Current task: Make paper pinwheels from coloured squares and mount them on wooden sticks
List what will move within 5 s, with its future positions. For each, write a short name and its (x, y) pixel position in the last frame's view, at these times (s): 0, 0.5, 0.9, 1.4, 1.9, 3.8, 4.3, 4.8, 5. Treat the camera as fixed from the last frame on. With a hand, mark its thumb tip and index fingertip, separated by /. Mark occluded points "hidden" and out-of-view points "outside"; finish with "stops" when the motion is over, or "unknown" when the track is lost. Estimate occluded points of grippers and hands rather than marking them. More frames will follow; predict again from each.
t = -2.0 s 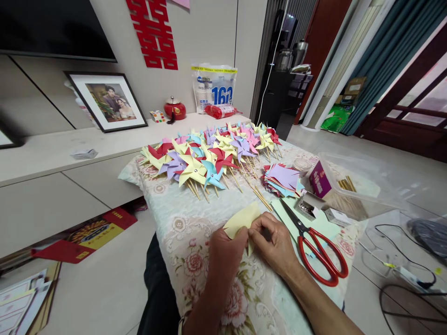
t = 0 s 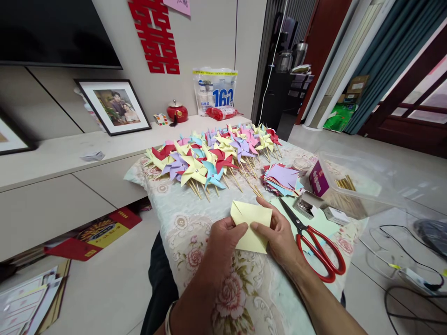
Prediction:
yellow paper pinwheel: (251, 226) (232, 217) (233, 217) (238, 218) (241, 220) (242, 222) (241, 224) (235, 230) (228, 226)
left hand: (250, 225)/(251, 221) (235, 216)/(237, 212) (235, 219)/(237, 217) (240, 225)/(241, 225) (243, 227)/(243, 227) (238, 226)/(240, 223) (238, 229)/(242, 225) (227, 234)/(227, 236) (219, 231)/(220, 233)
right hand: (254, 220)/(258, 199) (249, 230)/(240, 232) (244, 234)/(238, 236) (246, 232)/(248, 240) (248, 229)/(248, 236) unknown

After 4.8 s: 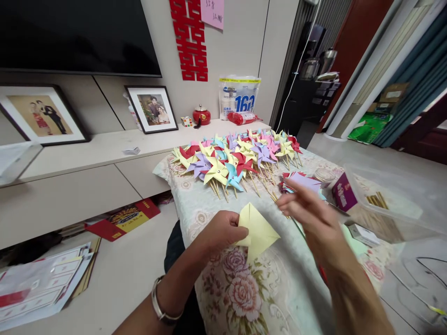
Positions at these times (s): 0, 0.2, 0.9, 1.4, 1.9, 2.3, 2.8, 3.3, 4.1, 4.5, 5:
yellow paper pinwheel: (256, 232) (249, 227) (253, 233) (257, 226) (256, 222) (255, 223) (240, 218) (238, 216) (242, 221) stops
left hand: (248, 235)/(248, 236) (240, 231)/(240, 232) (245, 234)/(245, 234) (251, 217)/(250, 223) (259, 224)/(259, 217) (256, 223)/(257, 217) (243, 214)/(243, 213) (242, 216)/(242, 216) (247, 225)/(247, 224) (248, 227)/(246, 227) (247, 228)/(245, 229)
right hand: (277, 208)/(274, 189) (253, 225)/(250, 198) (254, 235)/(250, 202) (258, 227)/(258, 198) (255, 223)/(260, 196) (254, 224)/(256, 200) (255, 221)/(253, 220) (248, 231)/(245, 233) (246, 233)/(254, 236) (249, 234)/(255, 238) (250, 235)/(255, 237)

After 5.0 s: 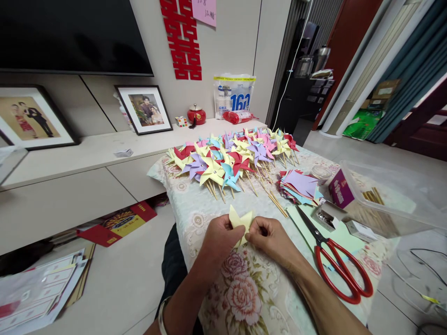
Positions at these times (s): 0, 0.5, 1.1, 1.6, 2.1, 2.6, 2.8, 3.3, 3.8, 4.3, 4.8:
yellow paper pinwheel: (242, 222) (241, 223) (244, 234) (246, 240) (248, 242) (251, 229) (252, 226) (249, 228) (235, 222) (236, 224) (240, 225)
left hand: (244, 229)/(242, 230) (243, 230)/(244, 230) (237, 236)/(239, 237) (241, 242)/(242, 243) (244, 243)/(247, 241) (251, 224)/(251, 224) (260, 231)/(258, 220) (252, 227)/(254, 219) (237, 219)/(240, 214) (242, 225)/(247, 218) (247, 229)/(252, 221)
right hand: (248, 236)/(253, 238) (247, 237)/(253, 240) (260, 219)/(256, 203) (249, 243)/(242, 208) (253, 245)/(242, 211) (255, 231)/(254, 201) (254, 229)/(255, 200) (253, 225)/(252, 203) (254, 230)/(249, 223) (247, 234)/(245, 236) (251, 230)/(253, 236)

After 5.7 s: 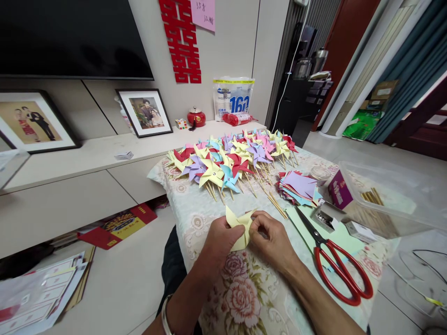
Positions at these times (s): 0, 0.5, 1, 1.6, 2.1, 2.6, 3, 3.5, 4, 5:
yellow paper pinwheel: (241, 226) (241, 226) (242, 215) (242, 217) (241, 218) (241, 218) stops
small metal pin: hidden hidden hidden hidden hidden hidden hidden (260, 216) (266, 217) (249, 224)
left hand: (248, 229)/(249, 224) (248, 228)/(249, 226) (246, 214)/(244, 214) (245, 216)/(244, 212) (244, 217)/(244, 210) (244, 217)/(244, 211) (245, 217)/(245, 211) (245, 217)/(246, 211) (247, 218)/(247, 210) (252, 221)/(252, 213)
right hand: (254, 231)/(254, 237) (253, 231)/(253, 237) (296, 210)/(292, 208) (330, 218)/(327, 225) (327, 217)/(328, 227) (329, 214)/(331, 224) (313, 223)/(318, 229) (259, 213)/(265, 223) (266, 214)/(265, 216) (250, 222)/(250, 227)

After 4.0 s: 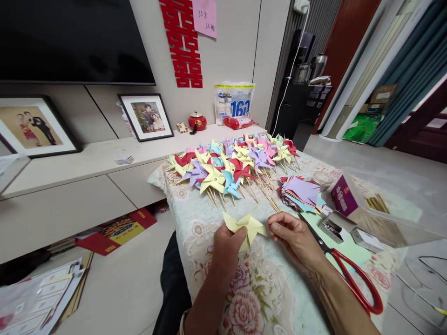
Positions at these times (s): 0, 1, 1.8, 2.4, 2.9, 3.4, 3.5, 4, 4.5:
small metal pin: (269, 226) (251, 234) hidden hidden hidden hidden hidden hidden hidden
left hand: (249, 227)/(249, 218) (255, 230)/(254, 221) (254, 231)/(253, 224) (254, 232)/(254, 225) (256, 233)/(256, 223) (256, 233)/(254, 224) (256, 233)/(254, 224) (257, 233)/(255, 227) (257, 233)/(254, 229)
right hand: (269, 223)/(268, 225) (253, 231)/(253, 237) (254, 231)/(254, 237) (255, 232)/(255, 237) (253, 231)/(259, 209) (253, 229)/(258, 208) (253, 229)/(258, 209) (254, 230)/(257, 212) (253, 231)/(256, 216)

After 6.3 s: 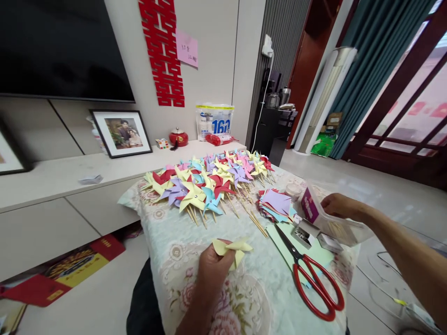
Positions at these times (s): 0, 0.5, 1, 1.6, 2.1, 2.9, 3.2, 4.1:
yellow paper pinwheel: (233, 248) (233, 250) (233, 249) (226, 244) (232, 249) (252, 259) (244, 300) (237, 305)
thin wooden stick: hidden hidden (332, 187) hidden hidden (231, 268) (227, 267) (233, 250)
left hand: (238, 246)/(232, 247) (237, 249)/(233, 249) (236, 248)/(231, 247) (227, 244)/(221, 241) (236, 251)/(231, 247) (212, 240)/(223, 240) (217, 243)/(226, 243) (229, 251)/(236, 252)

